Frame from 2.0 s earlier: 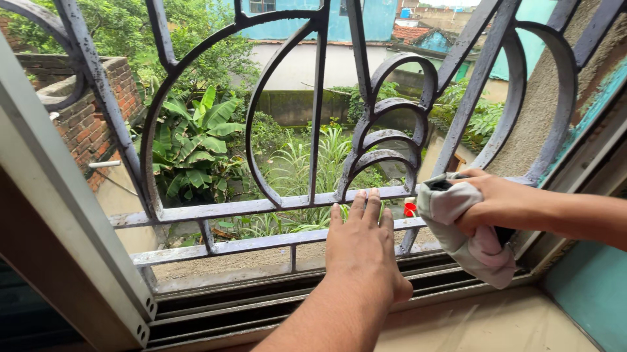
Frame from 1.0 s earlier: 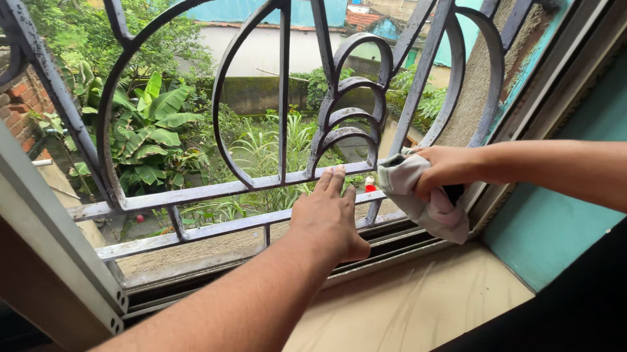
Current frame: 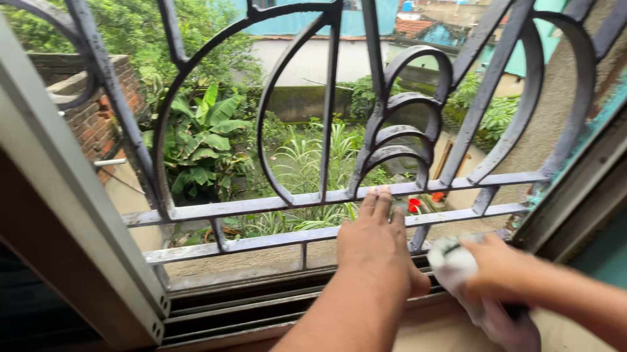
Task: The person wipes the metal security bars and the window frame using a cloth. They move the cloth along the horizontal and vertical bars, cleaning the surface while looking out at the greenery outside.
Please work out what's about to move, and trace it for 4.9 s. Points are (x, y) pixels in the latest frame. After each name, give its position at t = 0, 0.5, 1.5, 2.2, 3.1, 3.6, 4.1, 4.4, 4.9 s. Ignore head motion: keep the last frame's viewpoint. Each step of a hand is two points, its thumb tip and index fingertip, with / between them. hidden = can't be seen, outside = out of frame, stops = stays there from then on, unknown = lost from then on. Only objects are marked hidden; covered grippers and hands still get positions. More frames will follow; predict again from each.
pale green and grey cloth: (475, 291) (514, 262) (537, 211) (546, 212) (550, 201) (539, 217) (533, 229) (526, 216) (540, 232)
left hand: (422, 287)/(397, 202) (423, 288)/(392, 200) (413, 278)/(392, 198) (420, 281)/(397, 201) (423, 281)/(397, 201) (426, 282)/(399, 202) stops
right hand: (462, 291)/(466, 250) (519, 256)/(519, 237) (539, 207)/(531, 200) (543, 201)/(544, 198) (546, 207)/(547, 205) (536, 206)/(539, 203) (540, 215)/(544, 219) (518, 205)/(523, 211) (531, 221)/(525, 211)

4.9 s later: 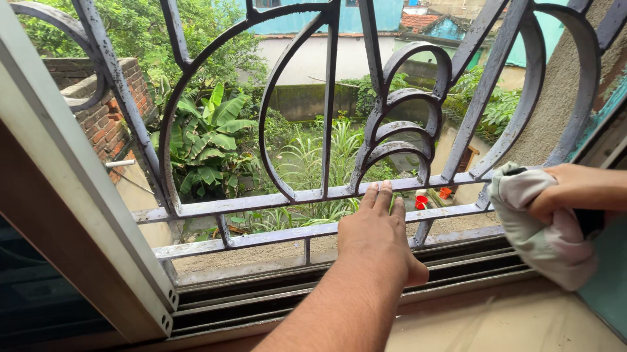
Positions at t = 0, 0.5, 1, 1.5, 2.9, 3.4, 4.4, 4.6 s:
pale green and grey cloth: (542, 225) (496, 229) (505, 232) (498, 240) (460, 236) (530, 256) (458, 282) (461, 282)
left hand: (425, 275)/(396, 195) (422, 276)/(395, 197) (420, 281)/(394, 197) (418, 281)/(394, 197) (416, 271)/(393, 196) (456, 206)/(460, 242) (365, 245)/(391, 271) (354, 259)/(381, 288)
right hand: (532, 214)/(527, 204) (495, 216)/(494, 200) (495, 226)/(480, 203) (505, 230)/(488, 205) (473, 225)/(454, 205) (500, 244)/(473, 247) (475, 226)/(436, 252) (482, 233)/(440, 249)

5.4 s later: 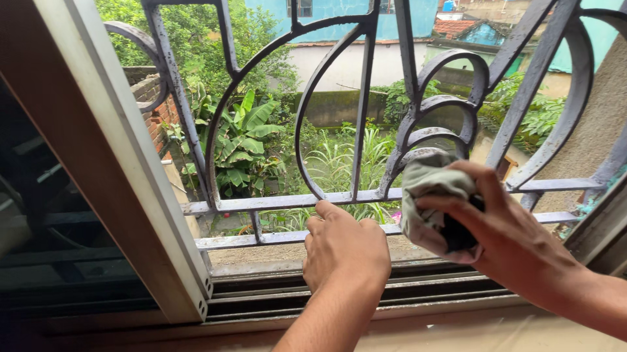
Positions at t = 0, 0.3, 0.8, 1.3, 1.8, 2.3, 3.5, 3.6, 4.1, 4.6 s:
pale green and grey cloth: (439, 205) (424, 207) (436, 199) (463, 228) (435, 219) (375, 215) (343, 220) (330, 223) (341, 227) (371, 302)
left hand: (364, 222)/(322, 214) (341, 219)/(298, 207) (320, 253)/(279, 193) (295, 272)/(276, 197) (292, 276)/(277, 194) (291, 278)/(276, 193) (273, 286)/(279, 198) (273, 287)/(279, 198) (269, 287)/(276, 196) (298, 275)/(271, 197)
right hand: (450, 253)/(423, 200) (437, 247)/(412, 196) (442, 229)/(403, 183) (463, 256)/(456, 198) (425, 234)/(423, 189) (363, 245)/(357, 191) (350, 265)/(339, 207) (336, 261)/(322, 201) (342, 252)/(306, 198) (387, 322)/(364, 276)

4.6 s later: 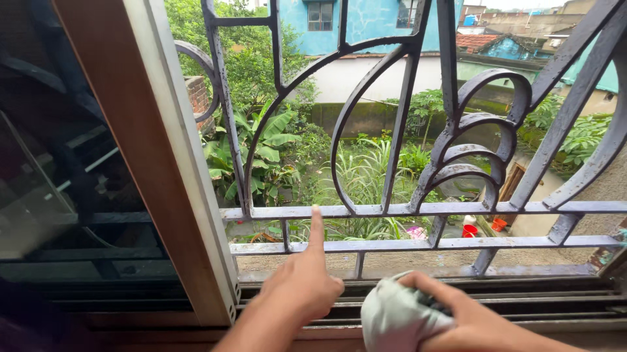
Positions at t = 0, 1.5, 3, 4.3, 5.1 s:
pale green and grey cloth: (402, 315) (383, 314) (317, 219) (292, 228) (299, 234)
left hand: (331, 284)/(303, 206) (349, 279)/(358, 281) (324, 207)/(286, 211) (290, 202)/(262, 218) (299, 208)/(268, 216)
right hand: (419, 337)/(394, 288) outside/(435, 329) (439, 281)/(452, 206) (443, 291)/(458, 204) (446, 294)/(455, 205)

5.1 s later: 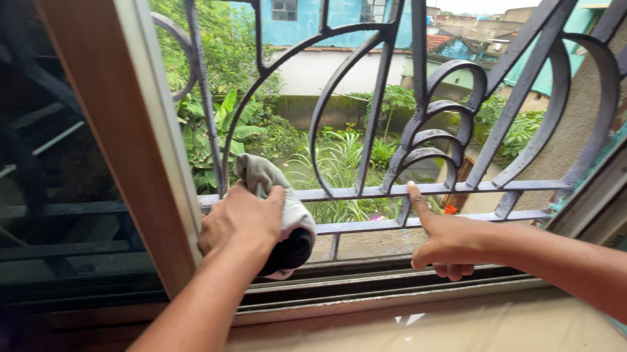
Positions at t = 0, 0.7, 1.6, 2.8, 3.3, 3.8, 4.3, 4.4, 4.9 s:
pale green and grey cloth: (279, 215) (267, 220) (285, 210) (325, 199) (288, 201) (321, 219) (378, 286) (403, 284) (419, 290)
left hand: (280, 189)/(247, 198) (280, 197)/(241, 173) (288, 187)/(256, 181) (307, 175)/(291, 180) (277, 176)/(246, 189) (309, 189)/(279, 192) (311, 259)/(342, 265) (324, 266)/(348, 271) (362, 279)/(332, 283)
right hand: (417, 265)/(424, 185) (423, 262)/(426, 181) (419, 266)/(426, 180) (412, 264)/(426, 182) (416, 264)/(424, 182) (417, 262)/(421, 182) (436, 245)/(373, 283) (429, 248)/(370, 285) (442, 253)/(413, 281)

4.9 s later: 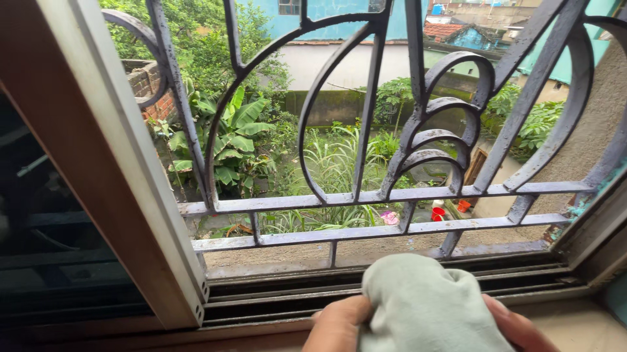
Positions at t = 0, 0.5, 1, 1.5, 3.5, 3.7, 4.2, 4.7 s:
pale green and grey cloth: (426, 308) (422, 255) (386, 251) (333, 254) (451, 292) (439, 290) (390, 256) (305, 260)
left hand: (364, 293)/(333, 295) (294, 279)/(272, 249) (264, 285)/(230, 236) (258, 306)/(233, 236) (425, 301)/(421, 316) (406, 276)/(405, 302) (267, 302)/(260, 234) (263, 317)/(260, 241)
right hand: (451, 271)/(419, 297) (418, 229)/(415, 231) (359, 234)/(384, 226) (306, 234)/(324, 242) (435, 277)/(421, 293) (435, 289)/(421, 301) (382, 236)/(384, 233) (291, 243)/(300, 242)

